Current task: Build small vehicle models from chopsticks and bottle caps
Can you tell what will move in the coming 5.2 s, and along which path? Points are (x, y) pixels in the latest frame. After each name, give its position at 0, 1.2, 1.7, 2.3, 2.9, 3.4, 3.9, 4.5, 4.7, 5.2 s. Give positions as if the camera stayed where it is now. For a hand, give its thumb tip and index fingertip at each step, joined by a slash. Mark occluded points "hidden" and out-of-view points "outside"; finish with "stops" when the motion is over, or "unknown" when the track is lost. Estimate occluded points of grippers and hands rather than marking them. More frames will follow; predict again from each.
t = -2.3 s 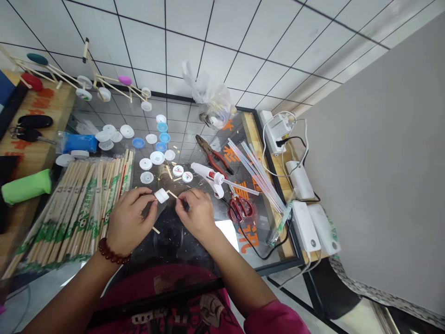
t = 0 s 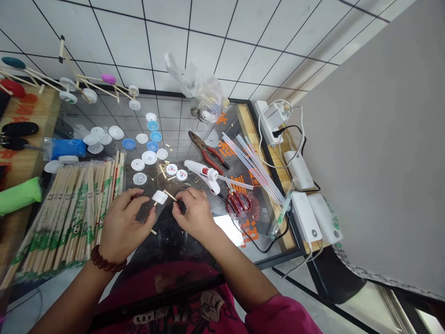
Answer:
left hand: (152, 206)/(151, 200) (161, 204)/(157, 192) (160, 203)/(158, 193) (160, 203)/(156, 193) (160, 204)/(157, 194) (161, 204)/(158, 193) (161, 205)/(157, 189) (123, 201)/(123, 193) (114, 204)/(112, 198) (111, 213)/(115, 211)
right hand: (177, 203)/(176, 200) (177, 200)/(176, 201) (178, 199)/(177, 200) (178, 200)/(176, 201) (177, 200)/(176, 201) (175, 202)/(176, 201) (176, 203)/(176, 202) (188, 202)/(181, 199) (186, 202)/(180, 198) (153, 235)/(156, 234)

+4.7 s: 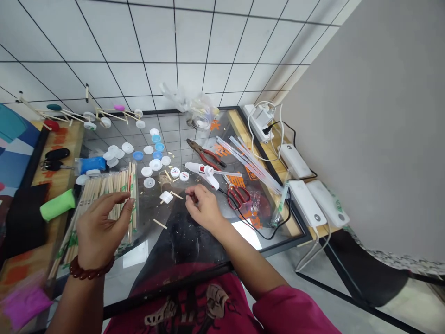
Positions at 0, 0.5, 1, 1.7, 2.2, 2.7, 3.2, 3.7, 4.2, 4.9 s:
short wooden stick: (160, 224) (159, 224) (165, 211) (169, 210) stops
short wooden stick: (168, 175) (168, 175) (168, 175) (168, 175) (169, 175) (160, 177) (146, 179) (188, 218) (184, 223) (186, 226)
left hand: (133, 200)/(131, 196) (131, 209)/(133, 208) (148, 215)/(149, 212) (148, 216)/(149, 212) (161, 173)/(169, 177) (160, 176)/(169, 179) (146, 180)/(151, 177) (184, 222)/(184, 221) (178, 224)/(182, 220) (180, 230)/(181, 229)
right hand: (190, 198)/(185, 195) (165, 230)/(168, 229) (173, 216)/(172, 218) (191, 212)/(189, 212) (195, 212)/(193, 213) (194, 214)/(193, 214) (194, 214)/(192, 214) (191, 223)/(187, 215) (191, 225)/(189, 228) (193, 224)/(188, 225)

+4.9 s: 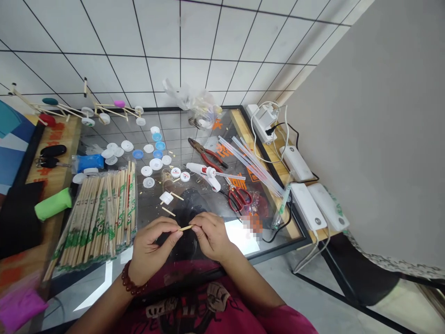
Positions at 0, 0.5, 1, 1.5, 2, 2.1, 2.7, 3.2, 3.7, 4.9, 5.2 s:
short wooden stick: (169, 212) (169, 212) (169, 212) (169, 212) (170, 213) (177, 214) (192, 207) (185, 237) (143, 197) (152, 200) (152, 200)
short wooden stick: (186, 228) (190, 255) (192, 212) (199, 202) (199, 202) (199, 202) (197, 205) (187, 236) (144, 195) stops
left hand: (180, 232)/(181, 231) (193, 268)/(189, 261) (167, 227)/(168, 223) (156, 219)/(159, 216) (160, 224)/(165, 222) (157, 223)/(162, 221) (157, 225)/(162, 223) (176, 240)/(183, 238) (135, 205)/(137, 204) (118, 208)/(116, 208) (126, 210)/(124, 214)
right hand: (194, 226)/(189, 227) (198, 245)/(195, 253) (203, 212)/(198, 213) (180, 219)/(181, 219) (177, 216)/(178, 219) (184, 217)/(184, 220) (200, 209)/(200, 210) (187, 236)/(186, 235) stops

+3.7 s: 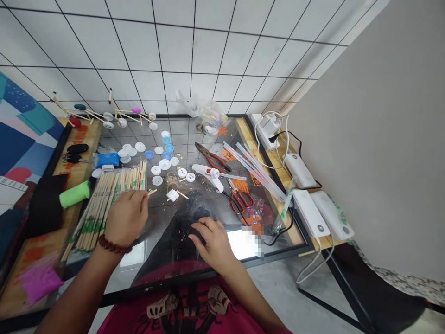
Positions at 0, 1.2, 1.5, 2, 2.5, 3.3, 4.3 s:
short wooden stick: (152, 192) (160, 196) stops
wooden chopstick: hidden hidden hidden hidden (97, 188) (135, 252) (88, 239)
wooden chopstick: hidden hidden hidden hidden (95, 189) (133, 252) (87, 242)
clear green-printed chopstick wrapper: hidden hidden hidden hidden (103, 191) (149, 263) (297, 178)
left hand: (144, 199)/(146, 199) (129, 202)/(127, 202) (136, 204)/(133, 208) (129, 203)/(124, 205) (106, 200)/(107, 209) (127, 223)/(136, 229) (68, 215)/(67, 221)
right hand: (192, 235)/(190, 227) (192, 234)/(190, 229) (192, 234)/(190, 229) (192, 234)/(190, 229) (192, 236)/(190, 232) (146, 290)/(153, 296) (300, 209)/(296, 208)

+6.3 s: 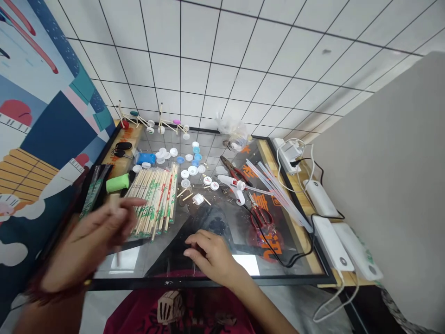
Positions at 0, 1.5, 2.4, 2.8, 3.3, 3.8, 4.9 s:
wooden chopstick: (115, 223) (193, 228) (176, 210) (180, 215) (180, 215) (188, 212) (202, 226)
wooden chopstick: (114, 223) (191, 235) (175, 216) (178, 222) (178, 220) (168, 224) hidden
left hand: (128, 210)/(131, 200) (195, 220)/(194, 209) (172, 206)/(171, 198) (178, 207)/(174, 203) (187, 209)/(181, 203) (177, 200)/(175, 203) (191, 225)/(195, 219)
right hand: (186, 252)/(185, 246) (190, 245)/(191, 236) (197, 232)/(194, 227) (195, 234)/(196, 237) (185, 245)/(189, 242) (198, 243)/(203, 250) (219, 235)/(215, 236)

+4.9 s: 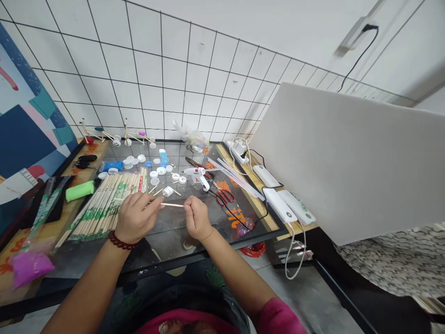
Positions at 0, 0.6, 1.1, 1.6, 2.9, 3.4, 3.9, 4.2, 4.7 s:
wooden chopstick: (171, 205) (154, 187) (150, 198) (154, 202) (161, 214) stops
red-handled pliers: (194, 164) (194, 164) (196, 165) (247, 149) (190, 218) (191, 220) (192, 220) (193, 219) (192, 215)
left hand: (161, 206)/(164, 202) (152, 197)/(156, 190) (155, 191)/(159, 192) (159, 194)/(164, 196) (168, 201)/(170, 207) (171, 205)/(172, 211) (174, 209)/(175, 216) (175, 207)/(176, 215) (173, 204)/(174, 214)
right hand: (186, 207)/(184, 212) (215, 184)/(215, 188) (202, 176)/(205, 174) (237, 156)/(241, 162) (193, 240)/(184, 229) (192, 241)/(183, 230) (198, 241)/(190, 239) (201, 233)/(195, 216) (193, 226)/(193, 217)

